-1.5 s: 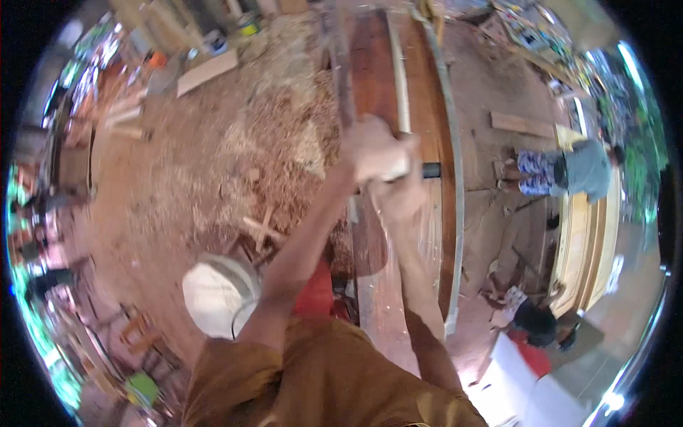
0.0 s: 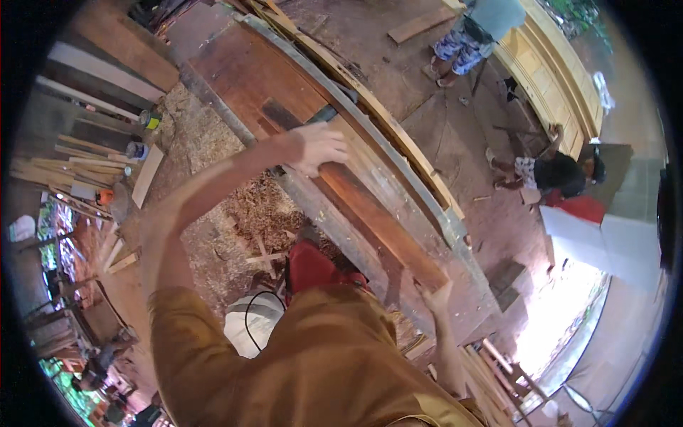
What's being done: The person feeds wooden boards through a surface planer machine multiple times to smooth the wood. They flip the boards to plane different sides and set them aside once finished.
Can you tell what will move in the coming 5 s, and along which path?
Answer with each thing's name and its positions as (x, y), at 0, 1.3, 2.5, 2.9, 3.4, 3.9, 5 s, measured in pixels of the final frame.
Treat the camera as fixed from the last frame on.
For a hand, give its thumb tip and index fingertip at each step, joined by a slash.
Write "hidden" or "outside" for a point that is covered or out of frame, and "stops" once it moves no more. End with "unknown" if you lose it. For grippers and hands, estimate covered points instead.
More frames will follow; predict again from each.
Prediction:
pale wooden board with reddish streak: (357, 197) (363, 217) (342, 190) (344, 181) (332, 174) (321, 163) (304, 138)
left hand: (318, 169)/(342, 160) (358, 184)/(346, 161) (335, 153)/(322, 130) (327, 144)/(315, 123) unknown
right hand: (414, 279)/(425, 262) (402, 274)/(407, 285) (384, 250)/(390, 262) (387, 243)/(391, 234) (363, 239)/(361, 221) (353, 226)/(348, 207) (329, 186)/(323, 170)

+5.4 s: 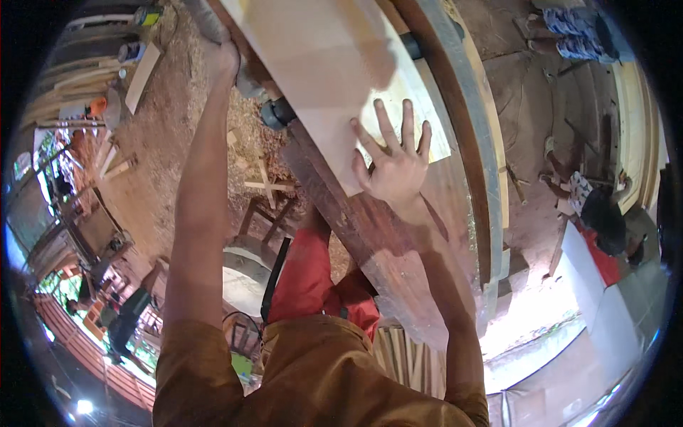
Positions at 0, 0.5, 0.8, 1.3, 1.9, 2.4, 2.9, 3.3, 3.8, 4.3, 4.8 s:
pale wooden board with reddish streak: (326, 59) (336, 30) (319, 19) outside outside outside outside outside (199, 184) (198, 201) (237, 155)
left hand: (227, 28)/(204, 38) (242, 18)/(212, 27) (237, 22)/(206, 28) (248, 14)/(218, 26) (251, 14)/(226, 22) (231, 28)/(228, 35) (219, 38)/(241, 42) (183, 71)/(178, 69) (404, 355)/(375, 345) (335, 372)/(238, 278) (252, 219)/(294, 199)
right hand: (360, 153)/(353, 125) (351, 110)/(345, 78) (343, 90)/(334, 56) (337, 59)/(329, 25) (309, 6)/outside outside outside (239, 27)/(260, 33) (275, 294)/(255, 263) (338, 362)/(296, 310) (234, 347)/(295, 297)

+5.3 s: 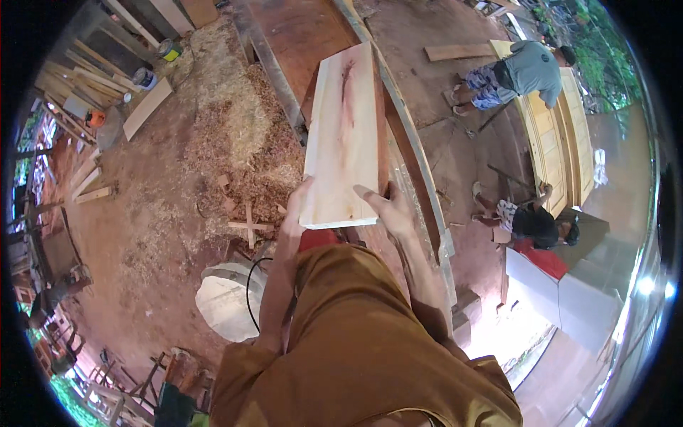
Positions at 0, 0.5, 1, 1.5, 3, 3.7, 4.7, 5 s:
pale wooden board with reddish streak: (345, 130) (342, 134) (348, 140) (345, 123) (373, 269) (371, 265) (412, 260) (429, 227)
left hand: (311, 179)/(326, 178) (309, 185)/(320, 188) (335, 192)/(336, 192) (318, 143)/(303, 108) (335, 253)/(360, 250) (341, 258)/(357, 255) (396, 229)/(413, 228) (429, 225)/(402, 199)
right hand: (362, 193)/(375, 181) (351, 190)/(361, 186) (383, 189)/(384, 189) (375, 200)/(394, 182) (393, 256)/(416, 247) (368, 166)/(381, 155) (411, 301)/(427, 284) (441, 272)/(454, 261)

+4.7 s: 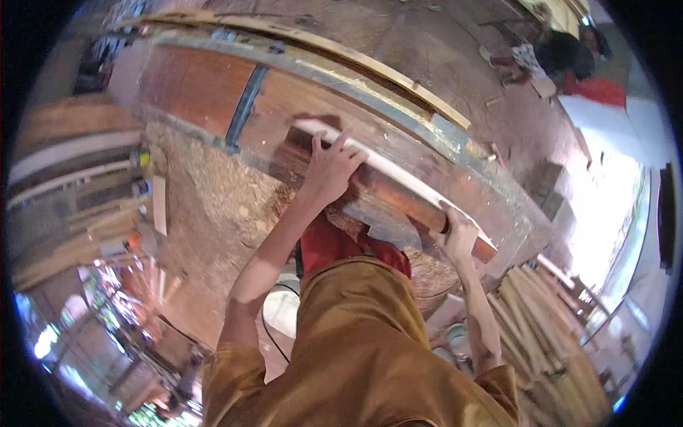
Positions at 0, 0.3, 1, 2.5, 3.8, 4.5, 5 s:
pale wooden board with reddish streak: (393, 187) (395, 134) (362, 107) (304, 82) (273, 60) (234, 63) (247, 69)
left hand: (340, 169)/(360, 153) (387, 134)/(344, 128) (357, 94)/(326, 96) (286, 71)/(277, 80) (345, 102)/(314, 90) (305, 84)/(272, 78) (302, 154)/(282, 147)
right hand: (433, 234)/(441, 203) (448, 178)/(458, 154) (412, 141)/(423, 119) (335, 100)/(346, 79) (326, 92)/(337, 62) (260, 69)/(268, 41) (243, 60)/(247, 33)

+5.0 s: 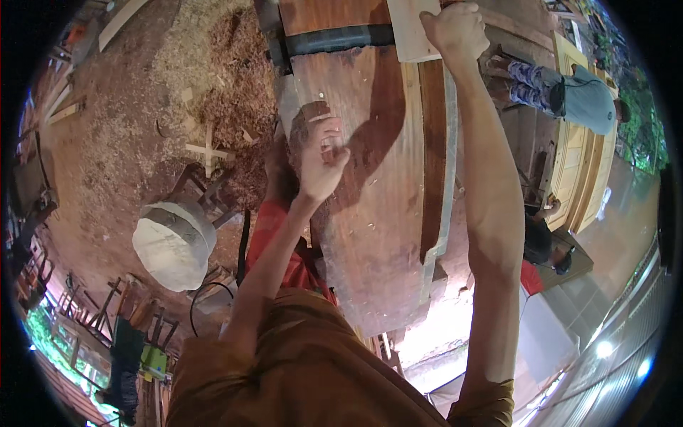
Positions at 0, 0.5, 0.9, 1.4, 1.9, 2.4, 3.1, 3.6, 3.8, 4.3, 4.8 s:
pale wooden board with reddish streak: (414, 21) outside outside (417, 25) (406, 186) (407, 216) (419, 221) (425, 199) (428, 182) (438, 149) (440, 121)
left hand: (346, 151)/(338, 122) (322, 147)/(283, 140) (314, 150)/(284, 135) outside (366, 116)/(410, 125) (418, 206)/(423, 183) (406, 195)/(401, 183) (426, 184)/(401, 152) (437, 174)/(406, 128) (456, 147)/(423, 95) (443, 126)/(409, 78)
right hand: (430, 16)/(470, 12) outside outside (451, 138)/(493, 127) (398, 299)/(421, 292) (408, 304)/(426, 299) (410, 281)/(433, 271) (419, 255)/(441, 251) (422, 237)/(446, 233) (429, 204)/(455, 203) (433, 182)/(461, 183)

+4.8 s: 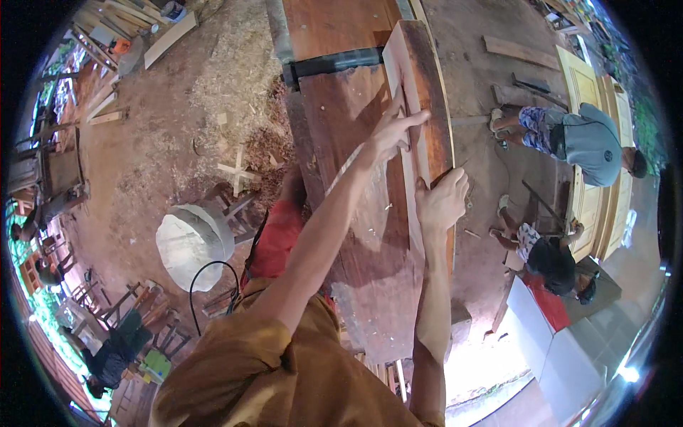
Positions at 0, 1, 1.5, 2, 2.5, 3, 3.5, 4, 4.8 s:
pale wooden board with reddish streak: (423, 123) (419, 103) (416, 89) (408, 74) (404, 69) (389, 29) (380, 6) outside outside
left hand: (425, 125)/(396, 92) (402, 204)/(401, 163) (396, 189)/(397, 149) (400, 152)/(392, 115) (453, 153)/(412, 102) (436, 93)/(398, 49) (424, 58)/(393, 27) (408, 14)/outside (267, 103)/(282, 100)
right hand: (423, 181)/(449, 178) (420, 156)/(447, 152) (418, 130)/(445, 125) (410, 86)/(440, 79) (402, 31)/(435, 22) outside outside outside (354, 13)/(394, 2)

